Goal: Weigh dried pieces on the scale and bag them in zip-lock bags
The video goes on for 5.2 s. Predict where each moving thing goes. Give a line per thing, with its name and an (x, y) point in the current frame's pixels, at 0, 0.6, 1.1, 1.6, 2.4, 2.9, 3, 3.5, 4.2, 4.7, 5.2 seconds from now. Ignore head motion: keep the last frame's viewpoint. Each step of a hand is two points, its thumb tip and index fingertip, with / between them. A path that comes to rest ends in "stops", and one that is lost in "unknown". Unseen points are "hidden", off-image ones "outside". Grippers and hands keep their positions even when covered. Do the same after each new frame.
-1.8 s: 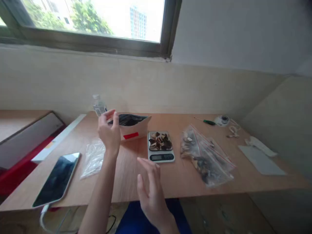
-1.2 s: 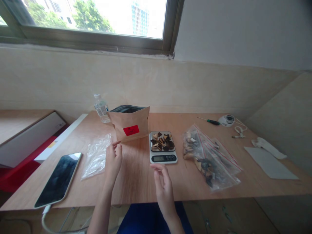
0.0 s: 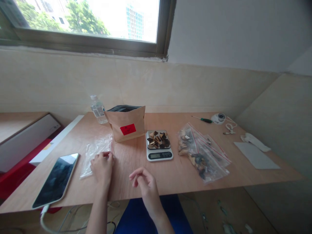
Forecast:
clear zip-lock bag: (97, 152) (102, 156) (146, 162) (129, 158) (135, 155) (137, 151) (135, 151) (130, 156) (124, 157) (122, 165) (130, 166)
handful of dried brown pieces: (159, 140) (159, 140) (159, 140) (160, 141) (163, 139) (152, 136) (146, 141) (136, 152) (131, 160) (129, 165) (135, 168)
single dried piece: hidden hidden hidden hidden hidden hidden hidden hidden (144, 163) (145, 170) (138, 154)
left hand: (111, 152)/(109, 155) (116, 156)/(115, 161) (134, 165)/(135, 170) (127, 160)/(128, 167) (133, 158)/(135, 155) (139, 155)/(140, 150) (138, 154)/(139, 150) (134, 157)/(136, 148) (121, 160)/(125, 153) (118, 163)/(126, 159) (126, 164)/(130, 158)
right hand: (137, 175)/(130, 179) (138, 171)/(132, 171) (155, 162)/(153, 175) (160, 144)/(163, 133) (163, 138)/(163, 136) (150, 137)/(149, 133) (143, 143)/(143, 138) (138, 153)/(135, 151) (142, 149)/(138, 140) (146, 173)/(143, 169) (142, 151)/(140, 147)

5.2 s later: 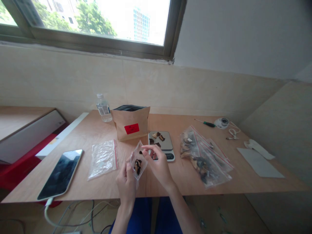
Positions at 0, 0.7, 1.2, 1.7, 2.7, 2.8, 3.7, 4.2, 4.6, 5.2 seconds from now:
clear zip-lock bag: (138, 163) (133, 162) (138, 161) (139, 160) (141, 159) (142, 159) (155, 163) (156, 165) (158, 169) (160, 164)
handful of dried brown pieces: (137, 167) (133, 166) (137, 165) (139, 163) (142, 159) (143, 160) (156, 169) (156, 169) (156, 173) (158, 167)
small bunch of dried brown pieces: (158, 138) (158, 137) (159, 137) (147, 147) hidden hidden hidden hidden hidden hidden
right hand: (145, 151)/(144, 147) (159, 139)/(162, 138) (163, 134)/(163, 137) (149, 133)/(149, 139) (152, 136)/(151, 134) (147, 137)/(145, 134) (164, 159)/(156, 156) (172, 158)/(164, 158) (173, 160)/(171, 160) (179, 160)/(174, 156)

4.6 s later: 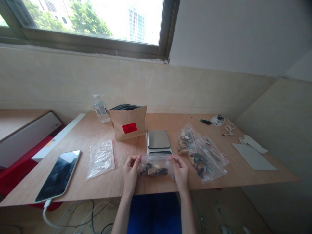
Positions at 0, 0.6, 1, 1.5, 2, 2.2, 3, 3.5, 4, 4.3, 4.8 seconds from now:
handful of dried brown pieces: (154, 170) (156, 164) (155, 165) (154, 167) (154, 166) (155, 166) (155, 168) (155, 169) stops
left hand: (139, 157)/(140, 160) (141, 159)/(143, 160) (139, 159)/(139, 158) (138, 160)/(138, 161) (138, 160)/(138, 160) (140, 160)/(140, 159) (140, 162)/(140, 162) (142, 162)/(143, 161) (142, 163)/(142, 163) (141, 162)/(141, 163) (144, 163)/(145, 163)
right hand: (170, 157)/(169, 157) (176, 157)/(171, 153) (175, 156)/(173, 155) (176, 157)/(173, 156) (175, 157)/(173, 156) (172, 157)/(170, 156) (172, 158)/(170, 158) (169, 159)/(168, 158) (169, 158)/(167, 157) (169, 158)/(167, 157) (163, 160)/(163, 159)

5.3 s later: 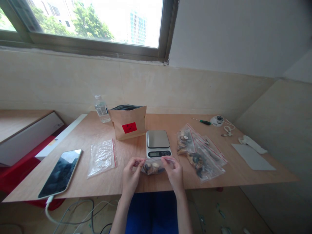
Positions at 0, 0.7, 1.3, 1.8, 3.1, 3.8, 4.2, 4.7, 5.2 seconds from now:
right hand: (163, 159)/(161, 159) (160, 160)/(159, 161) (159, 160)/(158, 161) (159, 160)/(158, 161) (159, 158)/(161, 153) (153, 161)/(152, 159) (157, 160)/(154, 165) (156, 161)/(155, 163) (159, 161)/(157, 166)

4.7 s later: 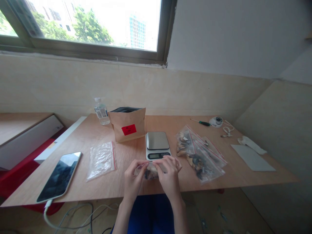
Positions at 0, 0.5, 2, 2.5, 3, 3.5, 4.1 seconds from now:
kraft paper pouch with red label: (128, 124) (128, 124) (128, 124) (128, 124) (128, 124) (129, 124) (133, 140)
clear zip-lock bag: (152, 170) (152, 170) (155, 173) (202, 166) (201, 161) stops
handful of dried brown pieces: (151, 173) (151, 173) (154, 177) (196, 163) (192, 163) (192, 163) hidden
left hand: (147, 165)/(148, 164) (147, 165)/(148, 164) (135, 162)/(135, 179) (131, 159)/(140, 168) (122, 153)/(127, 151) (126, 122)/(122, 109) (134, 153)/(136, 149)
right hand: (155, 163)/(154, 165) (159, 163)/(157, 168) (175, 159)/(171, 165) (217, 169)/(212, 168) (212, 170)/(217, 169) (202, 164)/(198, 164) (147, 156)/(134, 150)

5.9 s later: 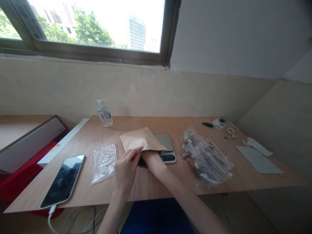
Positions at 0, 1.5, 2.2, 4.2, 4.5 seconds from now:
left hand: (141, 153)/(142, 148) (129, 140)/(131, 138) (129, 143)/(131, 140) (134, 152)/(135, 147) (129, 148)/(131, 144)
right hand: (139, 148)/(132, 144) (162, 143)/(155, 142) (165, 146)/(163, 139) (126, 146)/(124, 141) (141, 162)/(133, 151)

